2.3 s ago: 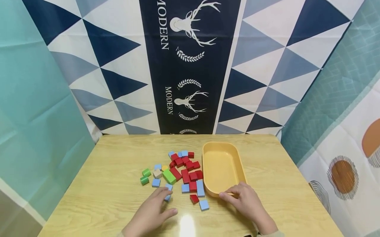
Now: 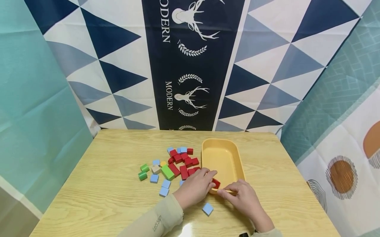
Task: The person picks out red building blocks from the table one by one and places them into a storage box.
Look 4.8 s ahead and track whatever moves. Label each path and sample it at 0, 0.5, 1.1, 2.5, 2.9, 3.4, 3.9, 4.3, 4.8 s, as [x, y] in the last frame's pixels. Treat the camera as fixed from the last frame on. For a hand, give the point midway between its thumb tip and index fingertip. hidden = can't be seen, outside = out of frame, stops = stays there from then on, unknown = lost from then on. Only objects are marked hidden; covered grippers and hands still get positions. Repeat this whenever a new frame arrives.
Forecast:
red square block: [192, 184] [192, 184] [192, 184] [208, 171] [213, 183] stops
left hand: [222, 178] [200, 171] [199, 173] [215, 173] [217, 177] [215, 186] [198, 180] [190, 189] [193, 183]

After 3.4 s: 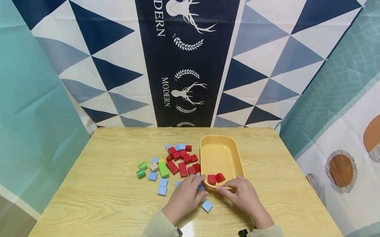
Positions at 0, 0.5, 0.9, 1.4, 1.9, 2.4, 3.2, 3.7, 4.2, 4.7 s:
long red rectangular block: [183, 169] [183, 169] [183, 169] [183, 169] [182, 167] [197, 159] [208, 162] stops
small red cylinder block: [169, 158] [169, 158] [169, 158] [169, 158] [168, 153] [165, 147] [157, 134] stops
left hand: [213, 184] [197, 178] [189, 187] [192, 181] [197, 180] [212, 169] [207, 162] [205, 167] [205, 167] [204, 172]

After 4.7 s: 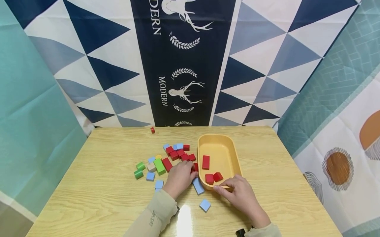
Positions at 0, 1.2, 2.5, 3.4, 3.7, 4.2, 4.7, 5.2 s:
red square block: hidden [191, 174] [171, 177] [207, 170] stops
dark green cylinder block: [138, 174] [138, 174] [138, 174] [138, 174] [138, 174] [140, 175] [142, 176] [149, 177]
left hand: [202, 172] [202, 175] [181, 173] [216, 170] [181, 164] [156, 171] [152, 175] [159, 176]

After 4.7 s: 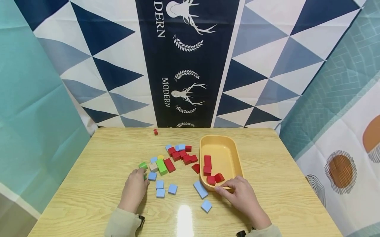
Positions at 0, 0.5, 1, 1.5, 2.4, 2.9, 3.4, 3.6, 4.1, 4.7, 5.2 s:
dark green cylinder block: [145, 176] [151, 177] [172, 184] [175, 185] [178, 184] [180, 183] [181, 185] [181, 186] [183, 186] stops
left hand: [154, 175] [161, 176] [184, 184] [187, 186] [191, 186] [193, 185] [194, 187] [194, 188] [197, 187] [199, 189] [194, 177]

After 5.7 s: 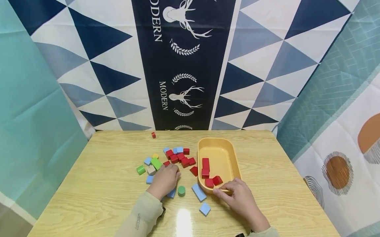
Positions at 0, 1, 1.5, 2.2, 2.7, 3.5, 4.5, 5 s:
long red rectangular block: [167, 165] [228, 170] stops
small red cube block: [174, 159] [174, 159] [183, 161] [197, 164] [220, 167] stops
red square block: [185, 162] [185, 162] [185, 162] hidden hidden [187, 159] [191, 167] [209, 164]
left hand: [185, 174] [207, 167] [183, 164] [206, 164] [207, 154] [195, 160] [199, 168] [220, 162]

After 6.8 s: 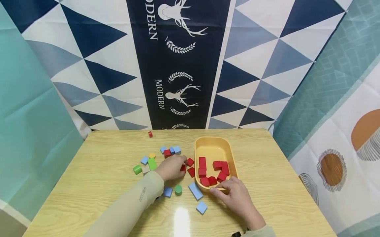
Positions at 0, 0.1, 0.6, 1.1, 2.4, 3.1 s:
small red block: [183, 168] [184, 158] [212, 171] stops
red square block: [190, 162] [190, 162] [191, 162] [191, 162] [188, 147] [205, 167]
left hand: [193, 166] [195, 159] [214, 156] [200, 153] [196, 147] [217, 164]

